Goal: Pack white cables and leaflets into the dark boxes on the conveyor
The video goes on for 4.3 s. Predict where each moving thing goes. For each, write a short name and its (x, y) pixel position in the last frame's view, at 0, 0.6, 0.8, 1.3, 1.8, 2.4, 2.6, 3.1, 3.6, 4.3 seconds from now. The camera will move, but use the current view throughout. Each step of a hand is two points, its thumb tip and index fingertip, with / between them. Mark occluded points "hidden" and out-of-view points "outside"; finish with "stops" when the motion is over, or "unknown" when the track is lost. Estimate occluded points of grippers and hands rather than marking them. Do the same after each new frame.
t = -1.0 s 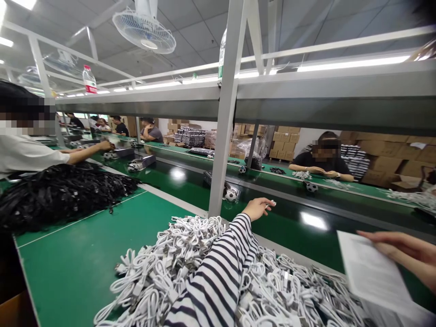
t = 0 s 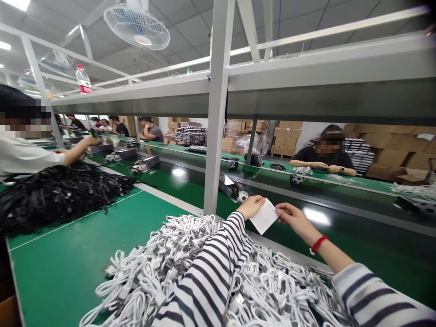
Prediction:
coiled white cable: hidden hidden hidden hidden (272, 211) (302, 199) (299, 206) hidden hidden hidden
white paper leaflet: (264, 216) (265, 214) (267, 213) (267, 210) (264, 209) (293, 193) (286, 201) (292, 203) hidden hidden
left hand: (265, 200)/(266, 206) (270, 199)/(270, 205) (271, 205)/(268, 207) (267, 202)/(267, 207) unknown
right hand: (276, 210)/(275, 210) (273, 212)/(270, 213) (274, 208)/(273, 214) (275, 215)/(270, 201) (273, 213)/(268, 207) (300, 200)/(299, 196) (300, 206)/(295, 202) (302, 209)/(297, 205) (305, 208)/(299, 206) outside/(396, 282)

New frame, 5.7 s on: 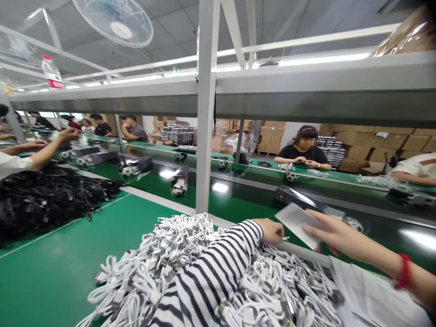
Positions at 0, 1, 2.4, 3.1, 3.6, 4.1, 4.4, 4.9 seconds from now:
coiled white cable: (283, 238) (257, 213) (257, 200) (260, 200) (265, 199) (264, 197) (263, 192) (258, 200)
white paper leaflet: (300, 224) (261, 214) (265, 207) (263, 209) (267, 208) (263, 203) (262, 194) (256, 200)
left hand: (283, 242)/(283, 238) (251, 211)/(252, 209) (257, 198)/(254, 199) (261, 203)/(257, 200) (262, 201)/(265, 197) (262, 197)/(263, 196) (256, 193)/(254, 193) (252, 206)/(251, 209)
right hand: (305, 226)/(299, 212) (261, 211)/(257, 219) (266, 202)/(266, 200) (267, 202)/(266, 203) (266, 202)/(264, 201) (267, 201)/(265, 196) (274, 197)/(271, 194) (269, 203)/(264, 201)

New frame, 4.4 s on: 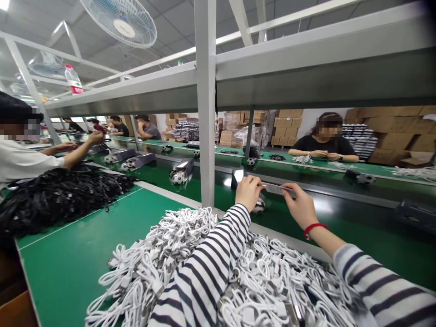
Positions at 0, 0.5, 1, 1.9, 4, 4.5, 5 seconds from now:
coiled white cable: (271, 185) (266, 195) hidden hidden hidden hidden hidden
white paper leaflet: (272, 188) (266, 195) (269, 195) (282, 196) (352, 220) stops
coiled white cable: hidden hidden hidden (293, 249) hidden (221, 183) (232, 187)
dark box with soccer-ball item: (182, 172) (182, 172) (182, 172) (182, 172) hidden (229, 184) (237, 186)
left hand: (263, 187)/(262, 186) (260, 201)/(259, 203) (262, 194)/(261, 199) (289, 249)/(284, 245) unknown
right hand: (283, 191)/(281, 188) (278, 197)/(272, 195) (277, 202)/(269, 198) (282, 201)/(279, 201) unknown

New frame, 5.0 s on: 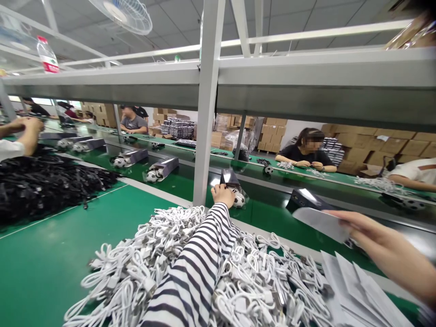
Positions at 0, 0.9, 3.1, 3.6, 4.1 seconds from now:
coiled white cable: (223, 187) (245, 196) hidden hidden hidden
white paper leaflet: (322, 223) (261, 194) (362, 223) stops
coiled white cable: hidden hidden (262, 221) (260, 210) (249, 196)
white paper leaflet: hidden hidden (343, 276) (343, 276) (299, 205)
dark box with soccer-ball item: (232, 186) (342, 217) stops
left hand: (233, 191)/(233, 194) (249, 191)/(247, 197) (261, 218)/(260, 219) (258, 205)/(256, 208) (248, 188)/(252, 195)
right hand: (348, 227)/(327, 216) (268, 196)/(266, 197) unknown

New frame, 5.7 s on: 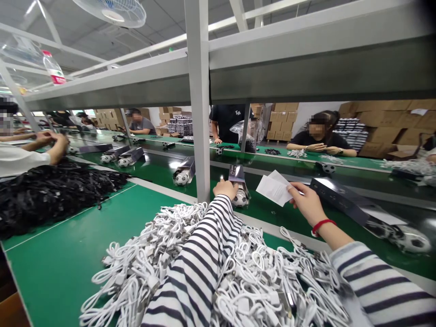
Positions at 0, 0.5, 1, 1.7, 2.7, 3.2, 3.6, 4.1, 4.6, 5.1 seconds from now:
white paper leaflet: (279, 183) (272, 186) (256, 189) (264, 191) (287, 197) (345, 212) stops
white paper leaflet: (271, 191) (269, 190) (254, 190) (260, 192) (285, 194) (307, 187) (290, 186) (274, 187) (258, 193) (261, 190)
dark box with soccer-ball item: (238, 184) (342, 210) stops
dark box with soccer-ball item: (185, 172) (185, 172) (185, 172) (185, 172) (185, 172) (230, 176) (234, 181) (242, 184) (255, 185) (255, 185)
left hand: (237, 184)/(231, 188) (248, 181)/(249, 181) (238, 178)/(241, 176) (241, 178)/(243, 180) (237, 175)/(237, 172) (230, 181)/(228, 169) (232, 189)/(234, 185) (235, 178)/(237, 180) (253, 187)/(256, 193) (269, 246)/(271, 244)
right hand: (288, 188)/(285, 187) (281, 188)/(276, 185) (264, 198)/(259, 195) (267, 198)/(266, 200) (294, 188)/(296, 196) (316, 183)/(314, 189) (299, 182)/(299, 188) (284, 188)/(283, 187) (266, 198)/(259, 197) (268, 198)/(262, 196)

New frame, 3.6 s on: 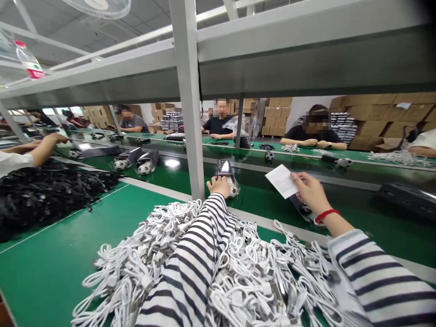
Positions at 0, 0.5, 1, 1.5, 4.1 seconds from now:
white paper leaflet: (283, 181) (267, 182) (252, 188) (255, 186) hidden
dark box with soccer-ball item: (227, 177) (236, 180) (248, 181) stops
left hand: (227, 185)/(228, 182) (229, 175)/(231, 176) (247, 183)/(250, 189) (262, 240)/(264, 238) (280, 244)/(272, 239)
right hand: (291, 176)/(291, 182) (277, 183)/(276, 182) (259, 193)/(253, 192) (262, 193)/(256, 191) (318, 181)/(318, 178)

